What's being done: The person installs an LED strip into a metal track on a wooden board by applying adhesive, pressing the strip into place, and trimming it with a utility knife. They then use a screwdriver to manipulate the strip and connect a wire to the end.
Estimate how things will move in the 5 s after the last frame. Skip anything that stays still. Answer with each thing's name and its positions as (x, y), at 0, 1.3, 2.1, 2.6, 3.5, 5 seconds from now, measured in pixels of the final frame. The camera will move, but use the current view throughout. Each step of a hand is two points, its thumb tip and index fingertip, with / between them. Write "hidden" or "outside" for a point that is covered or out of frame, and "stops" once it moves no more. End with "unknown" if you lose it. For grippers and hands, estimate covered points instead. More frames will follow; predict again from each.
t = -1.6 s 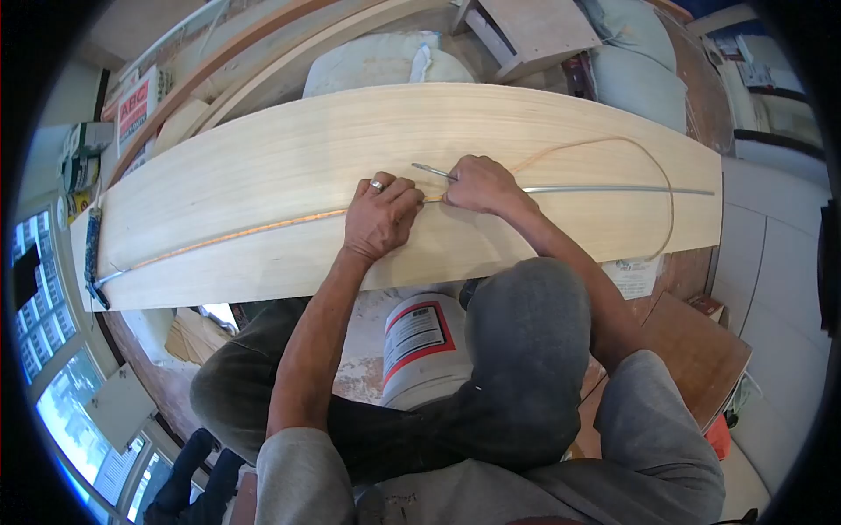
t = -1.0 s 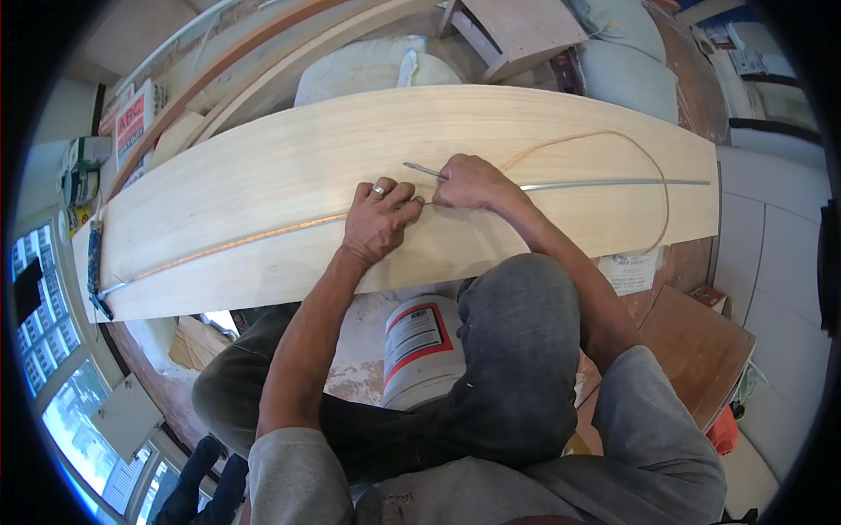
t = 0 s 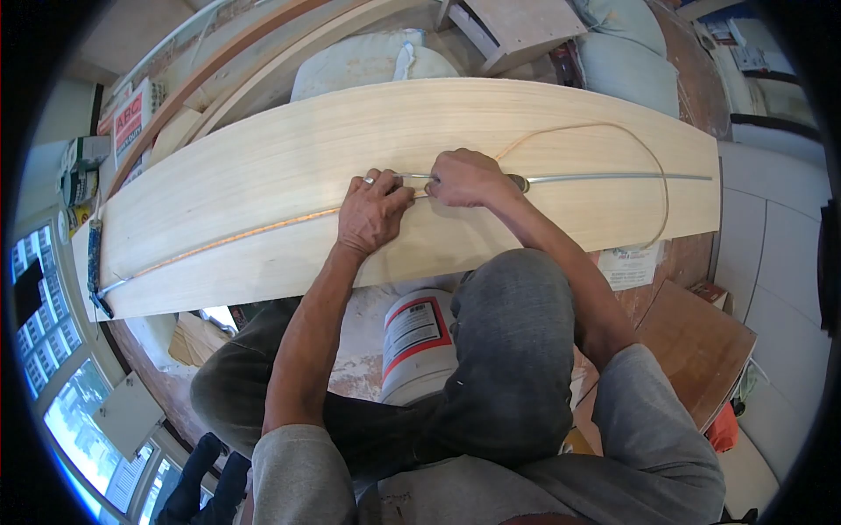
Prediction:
screwdriver with black and yellow handle: (460, 180) (466, 176) (472, 174) (471, 177) (448, 163) (500, 194)
left hand: (407, 203)/(407, 197) (406, 204)/(415, 193) (404, 189)/(411, 186) (407, 186)/(409, 183) (456, 233)/(426, 192) (453, 230)/(430, 196)
right hand: (437, 190)/(449, 187) (448, 192)/(456, 191) (446, 192)/(456, 189) (456, 193)/(455, 184) (443, 195)/(455, 188) (470, 202)/(440, 186)

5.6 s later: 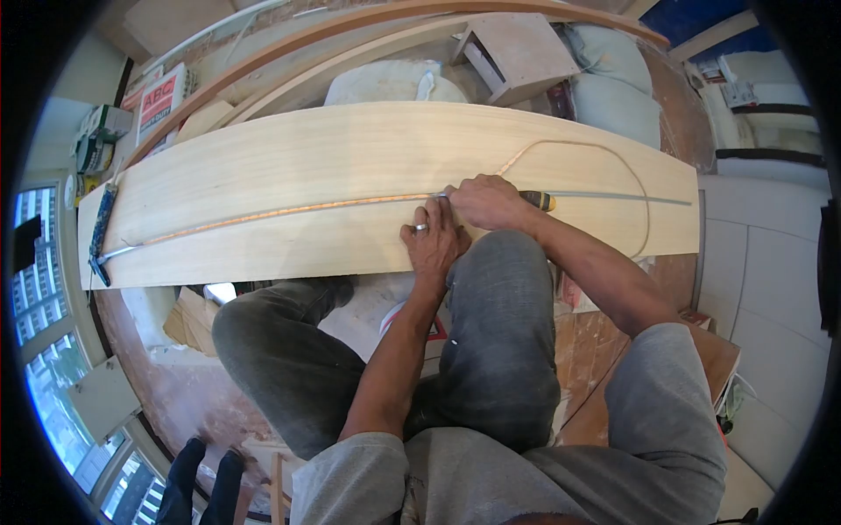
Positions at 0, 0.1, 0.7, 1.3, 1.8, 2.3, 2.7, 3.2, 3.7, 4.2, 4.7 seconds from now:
screwdriver with black and yellow handle: (497, 198) (497, 197) (498, 194) (497, 182) (498, 191) (498, 186) (501, 186) (506, 191) (509, 190) stops
orange LED strip: (424, 197) (425, 196) (424, 196) (423, 196) (437, 195) (437, 196) (440, 195) stops
left hand: (457, 229)/(440, 200) (457, 230)/(441, 200) (457, 230)/(441, 198) (450, 228)/(443, 200) (425, 202)/(429, 192) (426, 200)/(429, 193) (431, 200)/(431, 193) stops
right hand: (462, 203)/(460, 197) (464, 203)/(457, 194) (470, 199)/(464, 198) (459, 196)/(463, 196) (479, 198)/(469, 195) (473, 193)/(467, 192) (474, 193)/(474, 195) (479, 196)/(477, 196) (483, 196)/(478, 193) (491, 196)/(484, 196) (484, 195)/(486, 196)

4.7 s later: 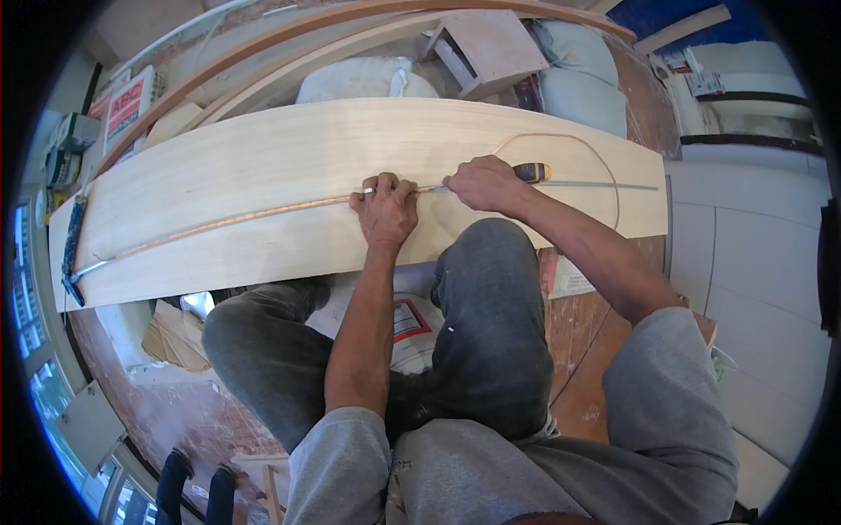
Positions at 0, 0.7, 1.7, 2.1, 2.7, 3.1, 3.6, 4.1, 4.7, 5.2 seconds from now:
screwdriver with black and yellow handle: (489, 180) (474, 153) (463, 132) (469, 175) (475, 176) (476, 176) (471, 177) (469, 174) stops
orange LED strip: (423, 189) (436, 189) (433, 191) (444, 186) (448, 187) (452, 187) (451, 189) (453, 187) (450, 185) (446, 187)
left hand: (413, 195)/(412, 189) (420, 198)/(421, 188) (415, 202)/(422, 188) (429, 199)/(431, 183) (432, 194)/(432, 185) (439, 192)/(444, 188) (439, 192)/(442, 188) (446, 184)/(440, 180) (445, 182)/(438, 177) (436, 179)/(438, 182)
right hand: (461, 187)/(462, 188) (475, 163)/(456, 147) (458, 138)/(446, 128) (463, 191)/(463, 174) (466, 189)/(475, 186) (463, 189)/(476, 187) (466, 188)/(477, 185) (470, 188)/(476, 185) (468, 188)/(471, 183) (469, 187)/(470, 181)

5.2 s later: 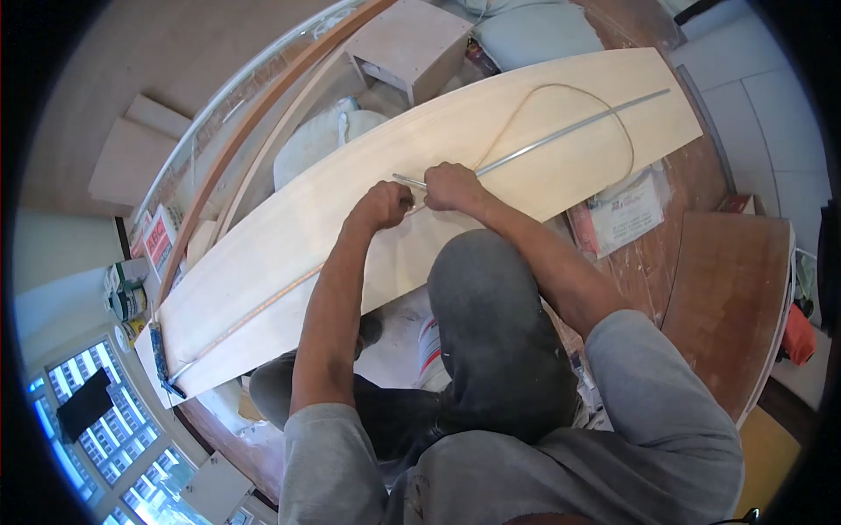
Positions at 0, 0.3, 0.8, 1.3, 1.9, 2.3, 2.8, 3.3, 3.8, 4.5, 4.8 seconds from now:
screwdriver with black and yellow handle: (426, 186) (425, 187) (424, 186) (426, 183) (424, 183) (432, 182) (436, 178) (438, 180) (449, 173) (443, 177) (462, 161)
orange LED strip: (417, 207) (419, 201) (418, 202) (420, 200) (420, 200) (425, 201) (428, 196) (433, 200) (415, 209) (429, 204) (423, 203)
left hand: (403, 205)/(410, 205) (405, 207)/(403, 208) (405, 207)/(406, 204) (409, 205)/(407, 200) (416, 206)/(410, 201) (419, 204)/(412, 199) (418, 199)/(416, 194) (420, 203)/(417, 198) (467, 216)/(447, 186) (489, 216)/(461, 190) (490, 217)/(463, 190)
right hand: (435, 198)/(437, 190) (434, 197)/(438, 190) (432, 197)/(436, 189) (435, 197)/(437, 188) (435, 196)/(437, 187) (442, 197)/(444, 186) (440, 194)/(451, 186) (449, 191)/(450, 180) (453, 184)/(459, 178) (431, 184)/(442, 180) (433, 184)/(440, 178)

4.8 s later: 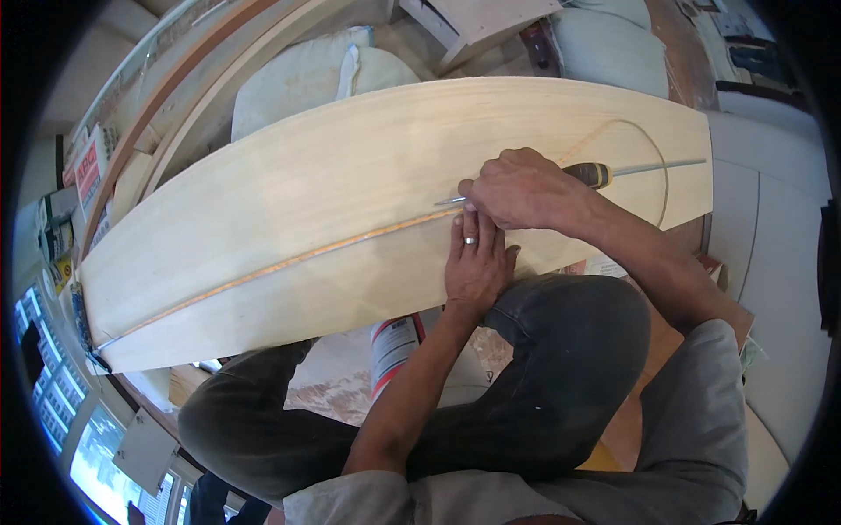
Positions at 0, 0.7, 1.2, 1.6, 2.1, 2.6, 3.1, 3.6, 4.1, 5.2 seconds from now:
screwdriver with black and yellow handle: (526, 188) (526, 177) (525, 169) (536, 165) (673, 232) (589, 397) (567, 394) (651, 269) (680, 380) (517, 387)
orange LED strip: (444, 213) (435, 215) (433, 218) (495, 200) (562, 217) (515, 364) (447, 372) (494, 327) (492, 347) (438, 355)
long aluminium track: (438, 218) (438, 218) (438, 218) (486, 203) (576, 202) (510, 298) (435, 336) (487, 321) (463, 300) (447, 312)
left hand: (516, 249)/(496, 209) (517, 248)/(496, 212) (515, 249)/(497, 216) (472, 241)/(474, 208) (457, 221)/(452, 206) (423, 386)/(400, 369) (422, 381)/(399, 362) (431, 363)/(421, 338) (429, 338)/(442, 301) (430, 336)/(462, 311)
right hand: (478, 204)/(484, 194) (485, 209)/(494, 203) (465, 213)/(472, 205) (537, 177)/(540, 180) (660, 237)/(657, 230) (605, 400)/(557, 349) (507, 400)/(519, 371) (608, 299)/(621, 261) (617, 381)/(639, 364) (466, 389)/(477, 371)

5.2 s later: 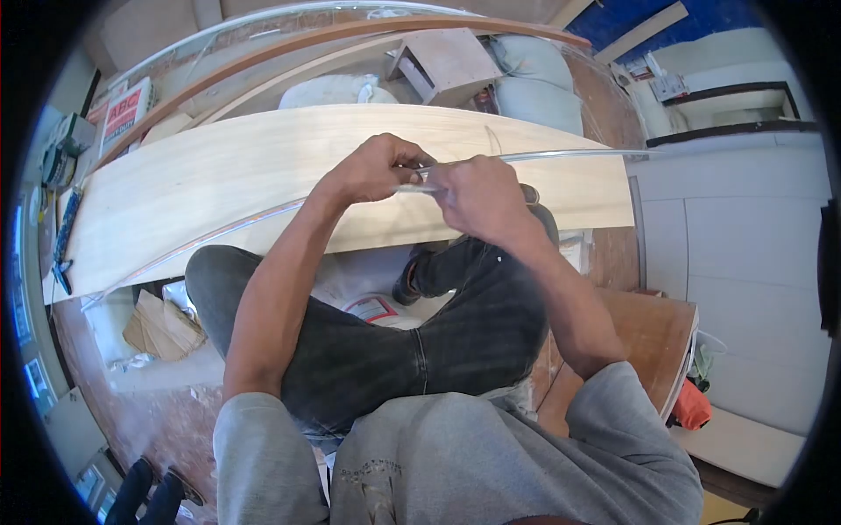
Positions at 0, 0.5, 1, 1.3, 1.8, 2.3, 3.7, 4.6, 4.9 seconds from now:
screwdriver with black and yellow handle: (467, 192) (477, 183) (482, 190) (484, 192) (479, 192) (484, 196) (491, 196) (545, 289) (563, 288)
orange LED strip: (418, 184) (431, 180) (434, 182) (438, 185) (439, 188) (448, 190) (445, 204) (512, 291) (520, 291)
long aluminium track: (423, 169) (430, 172) (436, 178) (439, 181) (439, 183) (447, 186) (451, 204) (517, 293) (527, 294)
left hand: (413, 180)/(431, 167) (415, 188)/(432, 175) (426, 186)/(424, 183) (428, 186)/(424, 184) (427, 188)/(421, 188) (434, 194)/(420, 190) (446, 211)/(436, 211) (505, 290)/(486, 283) (505, 291)/(488, 288)
right hand: (436, 188)/(442, 184) (459, 180)/(462, 176) (460, 183)/(466, 184) (458, 184)/(468, 186) (462, 191)/(469, 189) (466, 195)/(470, 195) (475, 209)/(475, 203) (533, 298)/(538, 290) (543, 302)/(552, 292)

